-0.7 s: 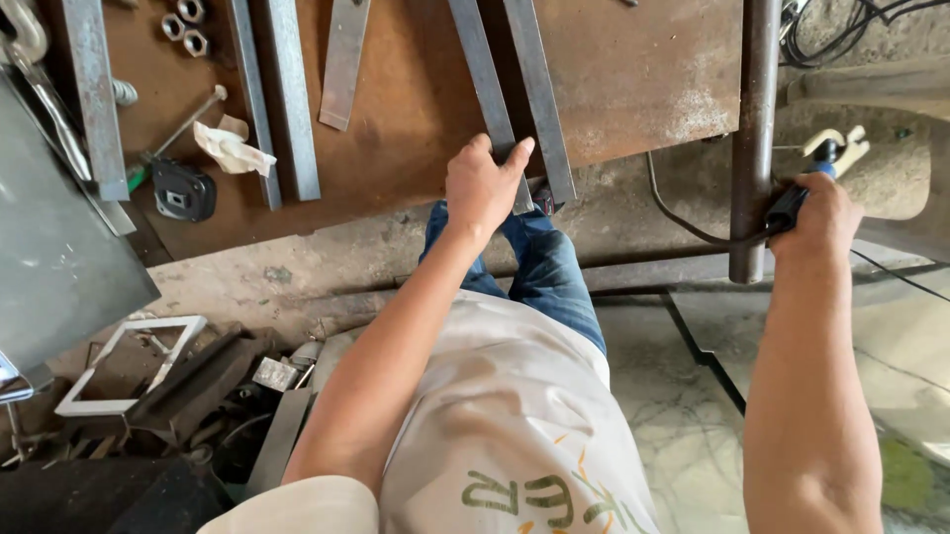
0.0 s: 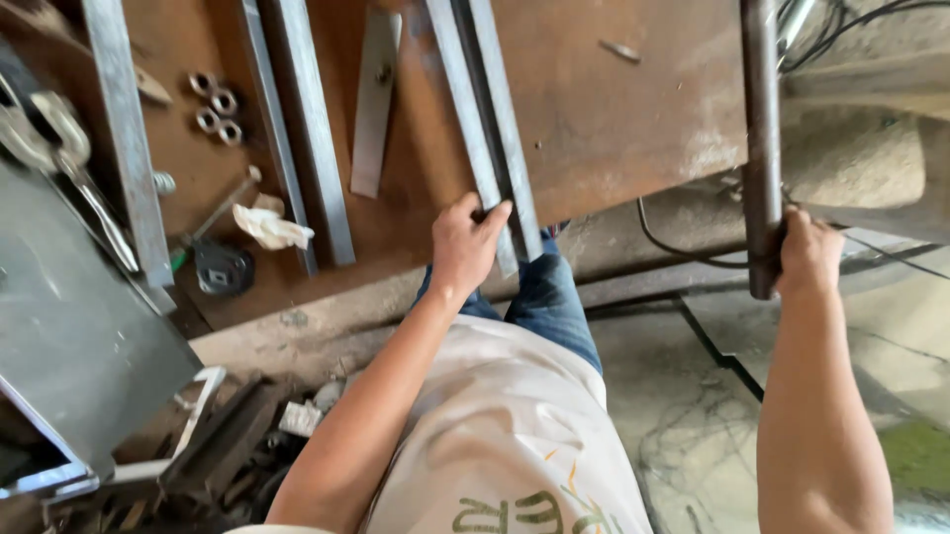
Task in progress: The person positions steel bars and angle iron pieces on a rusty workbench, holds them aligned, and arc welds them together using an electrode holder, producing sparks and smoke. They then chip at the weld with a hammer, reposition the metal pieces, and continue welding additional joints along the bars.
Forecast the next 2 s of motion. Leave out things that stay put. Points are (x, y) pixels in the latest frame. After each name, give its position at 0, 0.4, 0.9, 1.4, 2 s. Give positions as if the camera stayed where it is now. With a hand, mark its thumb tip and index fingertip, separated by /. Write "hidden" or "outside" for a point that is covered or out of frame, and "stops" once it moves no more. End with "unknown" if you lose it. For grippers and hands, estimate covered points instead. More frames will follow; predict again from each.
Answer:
welded pair of steel bars: (475, 89) (433, 2) (444, 1) outside outside
blue and black electrode holder: (781, 237) (824, 215) (824, 215) (824, 215) hidden
steel rod with threaded end: hidden hidden hidden outside (596, 127)
left hand: (511, 201)/(495, 209) (461, 201)/(442, 206) (479, 203)/(460, 210) (497, 188)/(468, 192) (325, 25)/(397, 24)
right hand: (794, 204)/(791, 212) (856, 147)/(887, 141) unknown

